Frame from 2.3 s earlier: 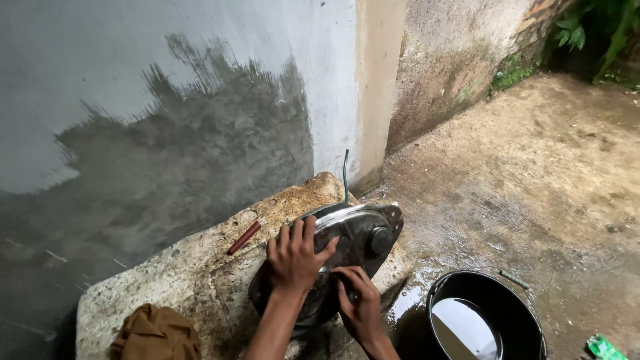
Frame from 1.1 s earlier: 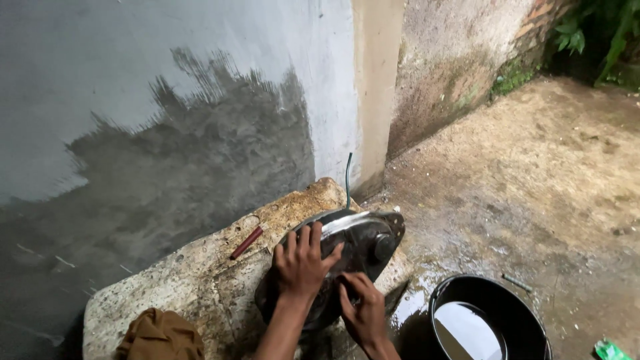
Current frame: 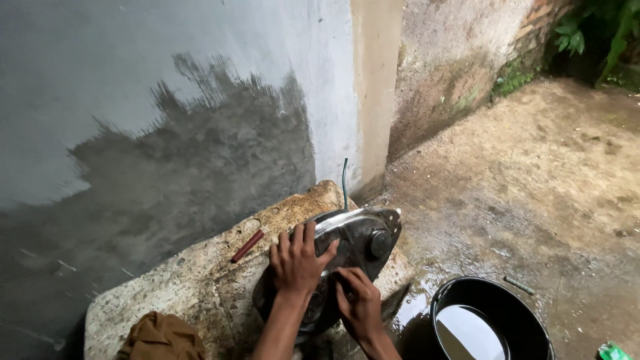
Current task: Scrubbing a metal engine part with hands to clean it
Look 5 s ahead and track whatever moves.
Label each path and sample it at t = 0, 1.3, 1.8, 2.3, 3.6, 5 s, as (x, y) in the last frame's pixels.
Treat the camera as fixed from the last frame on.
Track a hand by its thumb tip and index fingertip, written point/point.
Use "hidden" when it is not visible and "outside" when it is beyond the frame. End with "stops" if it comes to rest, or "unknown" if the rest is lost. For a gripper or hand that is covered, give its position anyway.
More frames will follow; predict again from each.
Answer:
left hand: (335, 240)/(308, 224) (334, 237)/(302, 220) (327, 235)/(294, 228) (323, 235)/(288, 227) (314, 231)/(283, 226) (319, 231)/(288, 222)
right hand: (340, 290)/(338, 274) (379, 283)/(385, 267) (346, 295)/(342, 269) (340, 286)/(337, 269) (345, 284)/(339, 265) (349, 284)/(346, 266)

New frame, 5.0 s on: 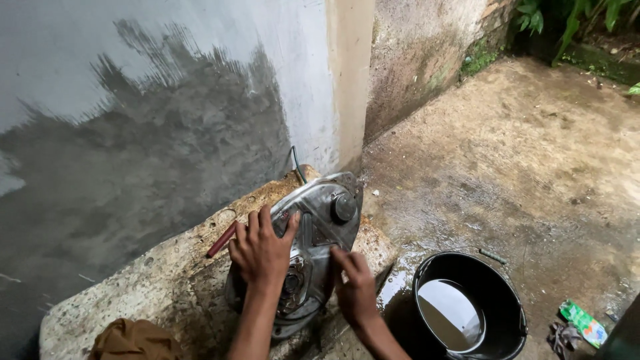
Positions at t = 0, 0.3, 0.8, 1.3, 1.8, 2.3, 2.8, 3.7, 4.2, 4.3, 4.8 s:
oval metal fuel tank: (298, 252) (298, 252) (295, 252) (294, 249) (296, 249) (301, 254) (314, 252) (311, 266) (305, 253) (304, 253) (296, 249)
left hand: (299, 216)/(266, 209) (297, 217)/(263, 210) (295, 214)/(263, 208) (291, 210)/(260, 207) (274, 208)/(260, 206) (278, 197)/(272, 199) (309, 218)/(293, 191) (299, 235)/(279, 202) (301, 239)/(295, 207) (298, 240)/(297, 206) (299, 234)/(289, 203)
right hand: (333, 269)/(328, 250) (328, 279)/(320, 259) (320, 291)/(317, 274) (321, 285)/(319, 269) (363, 261)/(350, 273) (343, 286)/(359, 292) (355, 281)/(376, 291) (494, 326)/(487, 326) (320, 240)/(311, 226) (320, 253)/(301, 221) (337, 265)/(336, 233)

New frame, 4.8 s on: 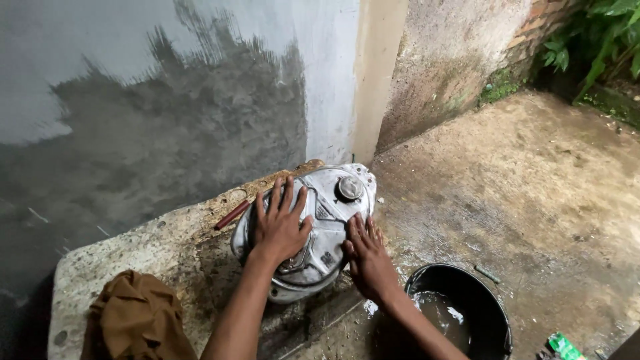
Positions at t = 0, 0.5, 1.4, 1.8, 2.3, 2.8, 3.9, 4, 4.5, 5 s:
oval metal fuel tank: (304, 230) (296, 228) (290, 224) (295, 226) (291, 235) (316, 242) (317, 248) stops
left hand: (309, 217)/(303, 187) (312, 229)/(307, 204) (343, 223)/(307, 192) (307, 259)/(277, 214) (305, 274)/(276, 249) (331, 270)/(305, 238) (340, 308)/(305, 253) (339, 308)/(306, 254) stops
right hand: (342, 250)/(344, 220) (355, 241)/(347, 214) (350, 242)/(338, 219) (351, 243)/(343, 217) (346, 228)/(337, 231) (357, 223)/(350, 223) (367, 234)/(359, 234) (376, 219)/(370, 224) (369, 232)/(340, 235) (359, 249)/(322, 239)

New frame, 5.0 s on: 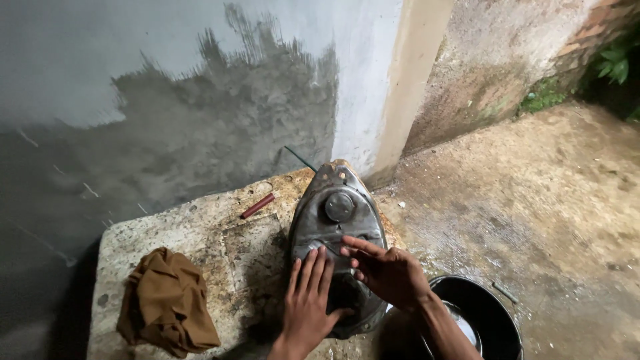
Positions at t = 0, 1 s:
right hand: (382, 256)/(346, 240) (341, 259)/(336, 235)

